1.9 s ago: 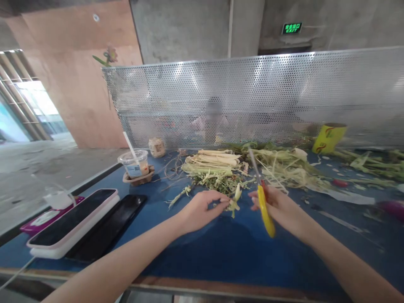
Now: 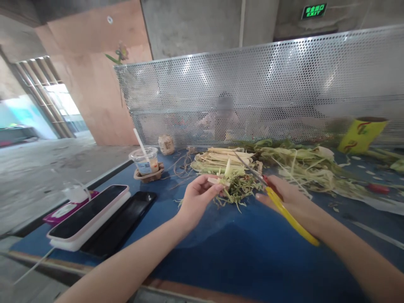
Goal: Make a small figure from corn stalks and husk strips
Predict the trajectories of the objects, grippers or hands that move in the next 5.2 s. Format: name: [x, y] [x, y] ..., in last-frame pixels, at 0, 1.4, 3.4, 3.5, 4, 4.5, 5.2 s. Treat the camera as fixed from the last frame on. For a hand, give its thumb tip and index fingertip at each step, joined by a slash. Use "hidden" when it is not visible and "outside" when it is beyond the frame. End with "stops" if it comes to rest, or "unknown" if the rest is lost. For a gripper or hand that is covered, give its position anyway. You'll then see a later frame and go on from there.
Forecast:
scissors with red and yellow handles: [270, 190] [269, 210] [315, 173] [307, 178] [269, 193] [279, 186] [271, 198]
small corn husk figure: [225, 181] [228, 184] [259, 171] [245, 185] [243, 191] [246, 186] [213, 170]
left hand: [222, 185]/[220, 180] [225, 185]/[223, 188] [266, 170]/[261, 171] [255, 180]/[248, 183] [245, 187]/[236, 189] [242, 189]/[239, 180] [218, 172]/[206, 164]
right hand: [254, 195]/[268, 195] [251, 217]/[264, 217] [303, 154]/[297, 179] [289, 161]/[284, 181] [246, 201]/[258, 197] [256, 188]/[265, 192] [253, 200]/[262, 203]

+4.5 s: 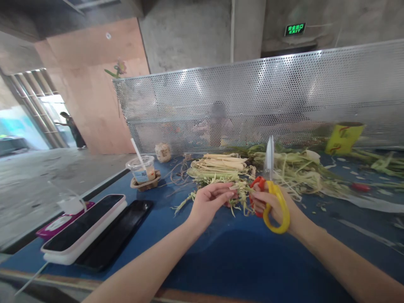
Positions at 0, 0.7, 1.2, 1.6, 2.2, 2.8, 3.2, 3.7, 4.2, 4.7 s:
scissors with red and yellow handles: [269, 189] [262, 200] [259, 212] [258, 210] [263, 212] [266, 213] [265, 213] [265, 214] [269, 204] [266, 212]
small corn husk figure: [239, 189] [208, 176] [207, 174] [211, 176] [211, 176] [212, 175] [213, 176] [213, 177] [219, 180] [229, 193]
left hand: [235, 193]/[233, 185] [212, 177]/[201, 170] [210, 176]/[203, 171] [213, 179]/[207, 173] [212, 177]/[208, 171] [212, 177]/[206, 170] [214, 179]/[208, 172] [213, 178]/[206, 172] [218, 182]/[217, 169] [225, 191]/[217, 164]
right hand: [248, 191]/[257, 195] [245, 203]/[255, 206] [242, 219]/[258, 222] [243, 215]/[259, 222] [245, 216]/[265, 224] [248, 217]/[269, 228] [252, 216]/[265, 228] [250, 215]/[266, 230] [255, 206]/[270, 214] [251, 220]/[265, 222]

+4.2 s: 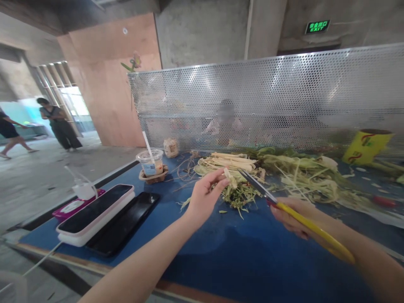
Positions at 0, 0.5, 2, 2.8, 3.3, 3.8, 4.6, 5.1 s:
scissors with red and yellow handles: [283, 209] [279, 216] [283, 200] [279, 206] [282, 216] [271, 220] stops
small corn husk figure: [230, 178] [240, 193] [242, 184] [241, 192] [230, 183] [221, 179] stops
left hand: [229, 181]/[228, 167] [237, 191]/[229, 162] [240, 189]/[240, 178] [238, 194]/[233, 189] [226, 186]/[224, 179] [216, 180]/[221, 166] [215, 180]/[222, 164] [218, 180]/[219, 165]
right hand: [267, 209]/[282, 219] [262, 223]/[277, 227] [264, 193]/[276, 209] [263, 210]/[278, 213] [267, 218]/[281, 225] [255, 222]/[275, 232] [255, 223]/[273, 234] [255, 223]/[277, 233]

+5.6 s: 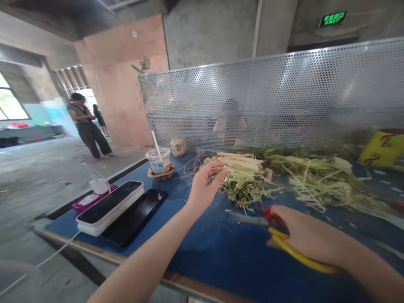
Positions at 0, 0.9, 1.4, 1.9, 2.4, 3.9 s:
scissors with red and yellow handles: [275, 228] [271, 240] stops
small corn husk figure: [225, 173] [246, 193] [246, 192] [239, 185] [232, 185] [242, 194]
left hand: [227, 172]/[226, 167] [244, 198]/[238, 199] [245, 195]/[241, 188] [237, 188]/[230, 180] [230, 189]/[227, 168] [241, 189]/[240, 179]

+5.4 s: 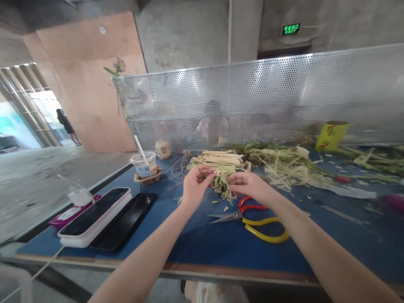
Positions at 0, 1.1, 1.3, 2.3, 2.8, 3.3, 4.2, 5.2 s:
left hand: [214, 173]/[210, 168] [221, 185]/[223, 166] [221, 184]/[223, 165] [214, 205]/[221, 178] [214, 204]/[217, 174] [215, 211]/[221, 185] [214, 203]/[211, 172] [182, 182]/[185, 169]
right hand: [227, 187]/[226, 183] [226, 188]/[227, 183] [226, 189]/[227, 184] [230, 200]/[225, 200] [228, 203]/[224, 209] [227, 203]/[225, 201] [230, 198]/[230, 199] [268, 220]/[255, 214]

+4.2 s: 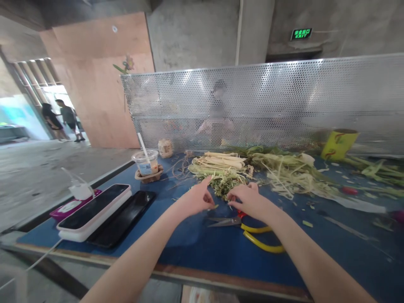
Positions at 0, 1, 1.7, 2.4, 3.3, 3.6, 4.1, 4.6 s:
scissors with red and yellow handles: [249, 226] [247, 225] [246, 227] [224, 201] [191, 158] [202, 191] [188, 179] [187, 174]
piece of brown twine: [179, 169] [180, 165] [174, 157] [177, 162] [163, 156] [167, 154] [164, 152] [162, 155]
left hand: [212, 207]/[211, 175] [181, 183]/[185, 170] [169, 154]/[169, 151] [175, 159]/[173, 155] [158, 151]/[151, 150] [154, 148]/[147, 148] [151, 147]/[143, 148] [148, 146]/[139, 149]
right hand: [229, 203]/[229, 204] [268, 228]/[254, 221] [270, 225]/[252, 216] [220, 217]/[219, 211] [186, 158]/[187, 162] [197, 172]/[196, 200] [191, 164]/[182, 184] [191, 160]/[186, 176]

